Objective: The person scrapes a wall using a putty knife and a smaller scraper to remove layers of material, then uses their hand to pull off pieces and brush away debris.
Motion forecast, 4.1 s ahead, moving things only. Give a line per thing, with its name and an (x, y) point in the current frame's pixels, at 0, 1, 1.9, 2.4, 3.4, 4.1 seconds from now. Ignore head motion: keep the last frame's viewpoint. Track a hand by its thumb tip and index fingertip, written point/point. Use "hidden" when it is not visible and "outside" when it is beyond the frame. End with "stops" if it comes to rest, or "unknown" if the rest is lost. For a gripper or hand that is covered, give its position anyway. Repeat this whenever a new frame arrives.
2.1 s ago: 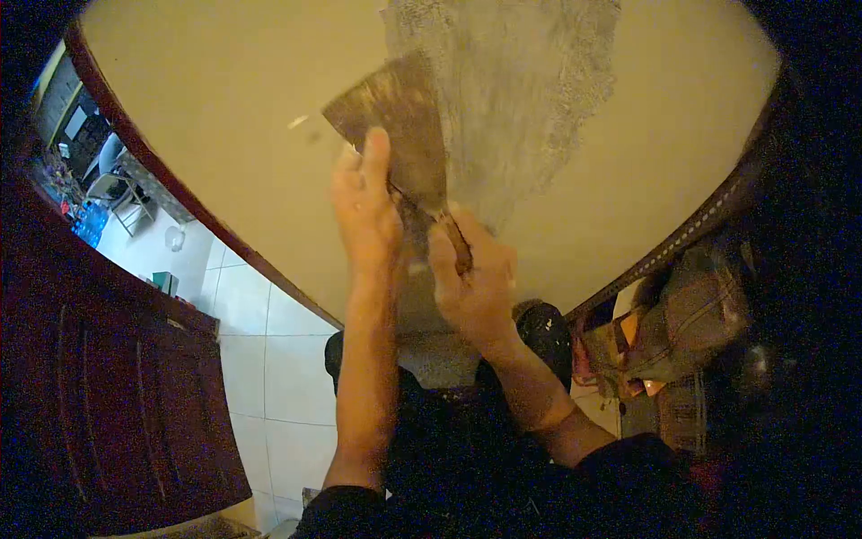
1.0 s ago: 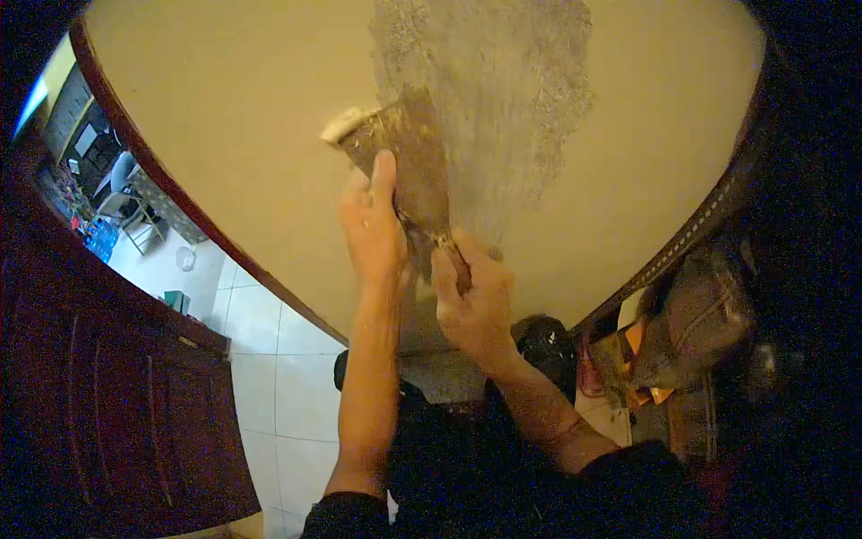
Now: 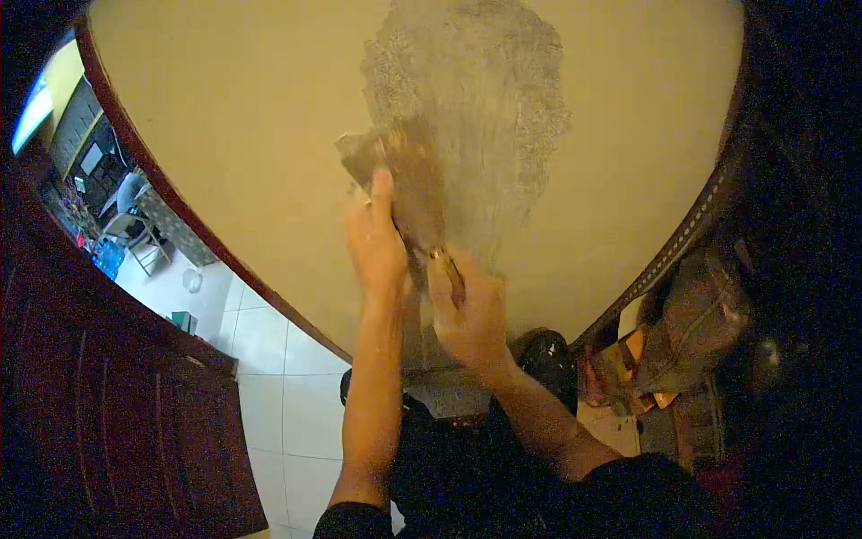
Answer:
wide metal putty knife: (408, 182) (408, 170) (371, 87) (388, 109) (396, 67) (418, 53)
left hand: (383, 177)/(390, 184) (377, 151)/(391, 168) (335, 67)/(361, 92) (350, 86)/(378, 118) (347, 38)/(372, 96) (371, 17)/(386, 74)
right hand: (432, 269)/(439, 254) (428, 253)/(433, 237) (397, 176)/(403, 173) (414, 203)/(416, 204) (420, 168)/(424, 171) (444, 149)/(447, 155)

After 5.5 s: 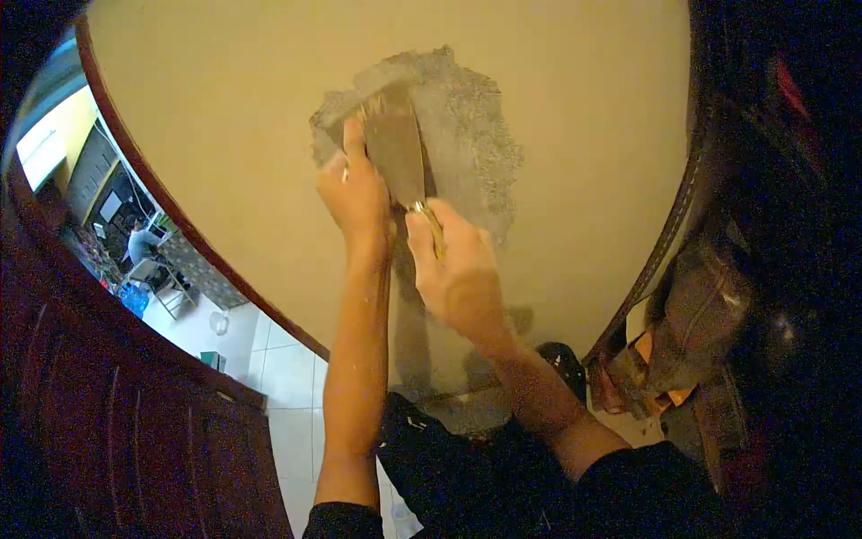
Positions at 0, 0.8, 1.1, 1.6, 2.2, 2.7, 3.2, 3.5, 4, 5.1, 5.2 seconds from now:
wide metal putty knife: (391, 146) (375, 127) (477, 233) (478, 301) (431, 284) (422, 278) (417, 278) (406, 266) (423, 292) (410, 275) (410, 273)
left hand: (358, 116)/(364, 170) (340, 109)/(354, 152) (430, 322)/(438, 338) (459, 317)/(462, 317) (431, 295)/(437, 299) (421, 284)/(430, 282) (418, 288)/(424, 292) (402, 273)/(418, 284) (410, 289)/(419, 290) (403, 278)/(405, 281) (404, 277)/(403, 279)
right hand: (411, 212)/(419, 217) (393, 195)/(405, 203) (512, 306)/(508, 299) (504, 335)/(505, 337) (455, 321)/(460, 319) (443, 313)/(445, 289) (435, 310)/(438, 287) (423, 301)/(425, 276) (438, 323)/(444, 323) (428, 304)/(436, 308) (426, 300)/(434, 304)

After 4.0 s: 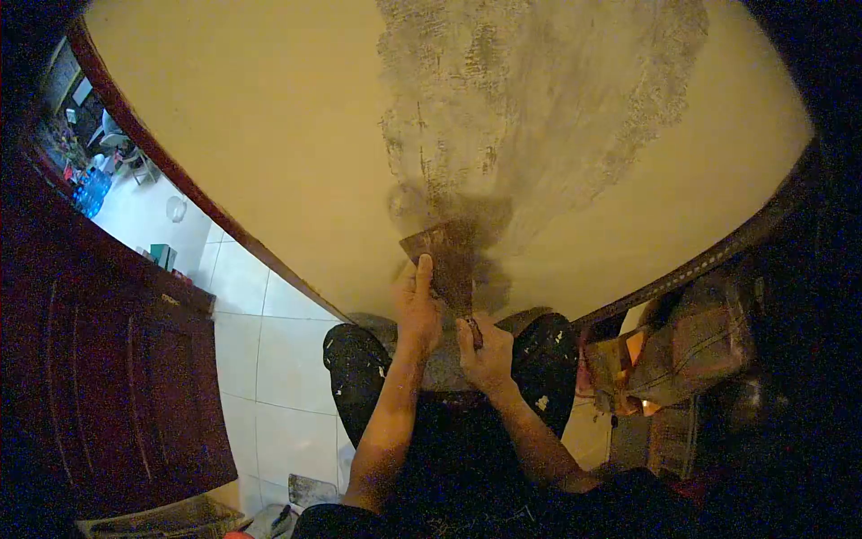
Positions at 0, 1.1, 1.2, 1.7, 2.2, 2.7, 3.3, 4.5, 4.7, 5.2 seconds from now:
wide metal putty knife: (447, 264) (434, 233) (435, 231) (461, 241) (453, 246) (450, 244) (423, 218) (433, 218) (443, 224) (420, 205)
left hand: (430, 258)/(442, 257) (421, 236)/(421, 232) (424, 236)/(418, 230) (448, 243)/(449, 245) (439, 246)/(448, 252) (429, 244)/(439, 238) (403, 223)/(417, 227) (401, 219)/(418, 208) (408, 219)/(418, 210) (402, 214)/(401, 207)
right hand: (461, 320)/(468, 321) (456, 297)/(466, 304) (456, 291)/(466, 298) (477, 300)/(485, 302) (476, 309)/(484, 313) (460, 288)/(470, 299) (447, 261)/(458, 266) (453, 267)/(468, 274) (457, 265)/(466, 268) (440, 258)/(454, 264)

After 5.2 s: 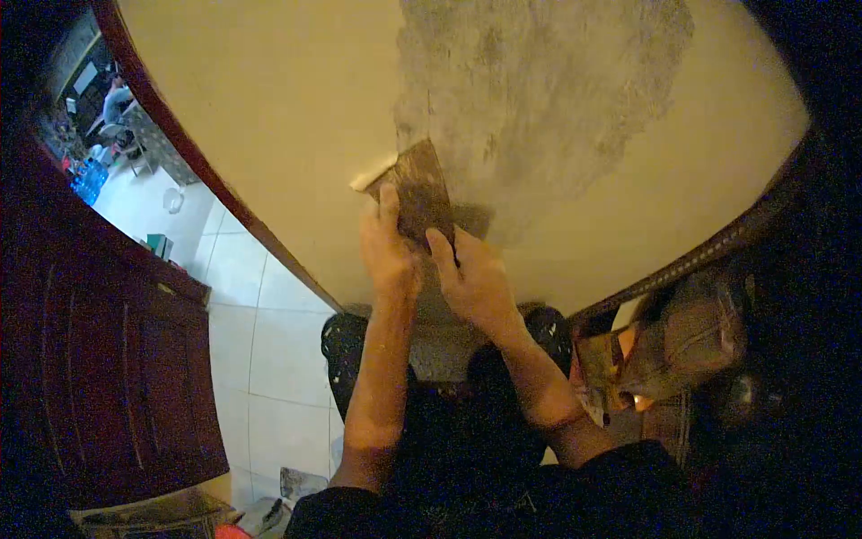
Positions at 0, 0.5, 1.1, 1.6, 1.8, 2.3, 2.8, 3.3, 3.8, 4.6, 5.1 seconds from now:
wide metal putty knife: (419, 197) (422, 191) (381, 150) (348, 113) (416, 183) (448, 279) (437, 288) (474, 278) (455, 284) (423, 140) (408, 114)
left hand: (402, 205)/(401, 200) (402, 183)/(400, 176) (360, 150)/(368, 141) (327, 129)/(340, 128) (389, 175)/(400, 183) (441, 284)/(437, 276) (434, 312)/(431, 302) (479, 307)/(477, 299) (460, 311)/(455, 307) (395, 138)/(412, 180) (379, 120)/(397, 172)
right hand: (435, 242)/(448, 250) (430, 231)/(440, 240) (398, 197)/(417, 211) (364, 158)/(386, 177) (428, 224)/(440, 239) (466, 331)/(474, 337) (458, 333)/(462, 337) (489, 329)/(489, 329) (481, 340)/(486, 342) (445, 248)/(467, 192) (450, 242)/(462, 179)

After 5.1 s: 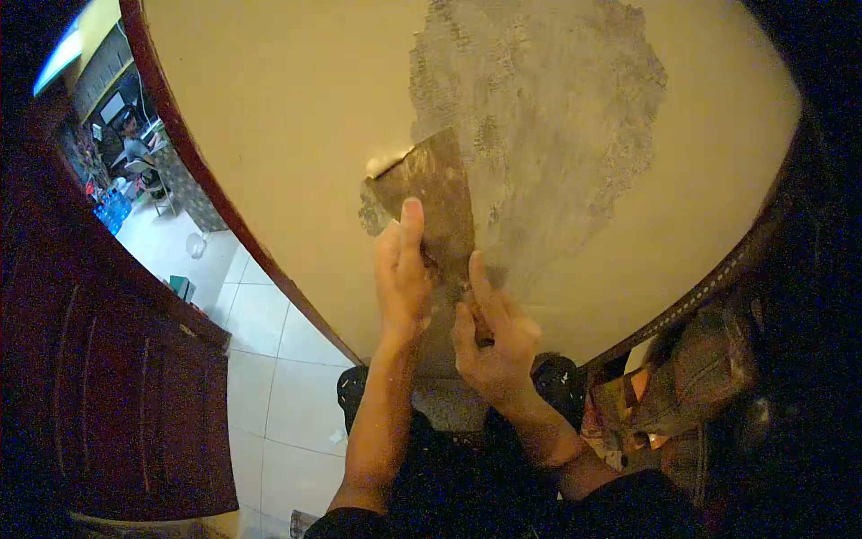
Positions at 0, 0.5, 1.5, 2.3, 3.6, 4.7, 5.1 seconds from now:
wide metal putty knife: (434, 202) (438, 207) (482, 315) (487, 318) (442, 331) (452, 330) (471, 292)
left hand: (411, 206)/(424, 250) (409, 201)/(427, 244) (378, 183)/(346, 142) (364, 225)/(320, 217) (435, 337)/(440, 357) (426, 315)/(430, 332) (455, 287)/(458, 290)
right hand: (469, 310)/(478, 257) (461, 314)/(484, 261) (503, 387)/(517, 352) (512, 383)/(525, 349) (475, 399)/(478, 370) (482, 401)/(485, 406) (491, 372)/(495, 369)

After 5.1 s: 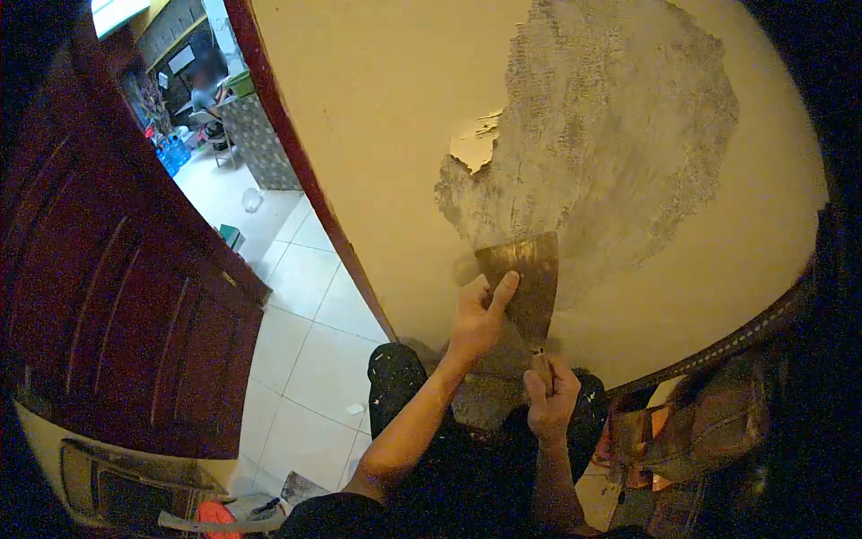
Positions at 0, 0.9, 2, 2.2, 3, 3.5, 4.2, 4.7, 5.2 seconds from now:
wide metal putty knife: (527, 284) (527, 235) (506, 170) (462, 85) (490, 247) (490, 179) (483, 200) (462, 185) (500, 217)
left hand: (513, 275)/(514, 280) (500, 225)/(501, 255) (467, 152)/(491, 181) (426, 78)/(466, 112) (481, 251)/(484, 277) (467, 178)/(498, 207) (460, 202)/(495, 214) (423, 175)/(469, 187) (472, 203)/(506, 222)
right hand: (530, 369)/(533, 368) (528, 332)/(545, 292) (524, 292)/(538, 237) (506, 225)/(516, 159) (504, 348)/(516, 307) (518, 296)/(514, 253) (517, 308)/(516, 267) (497, 292)/(493, 247) (521, 314)/(523, 278)

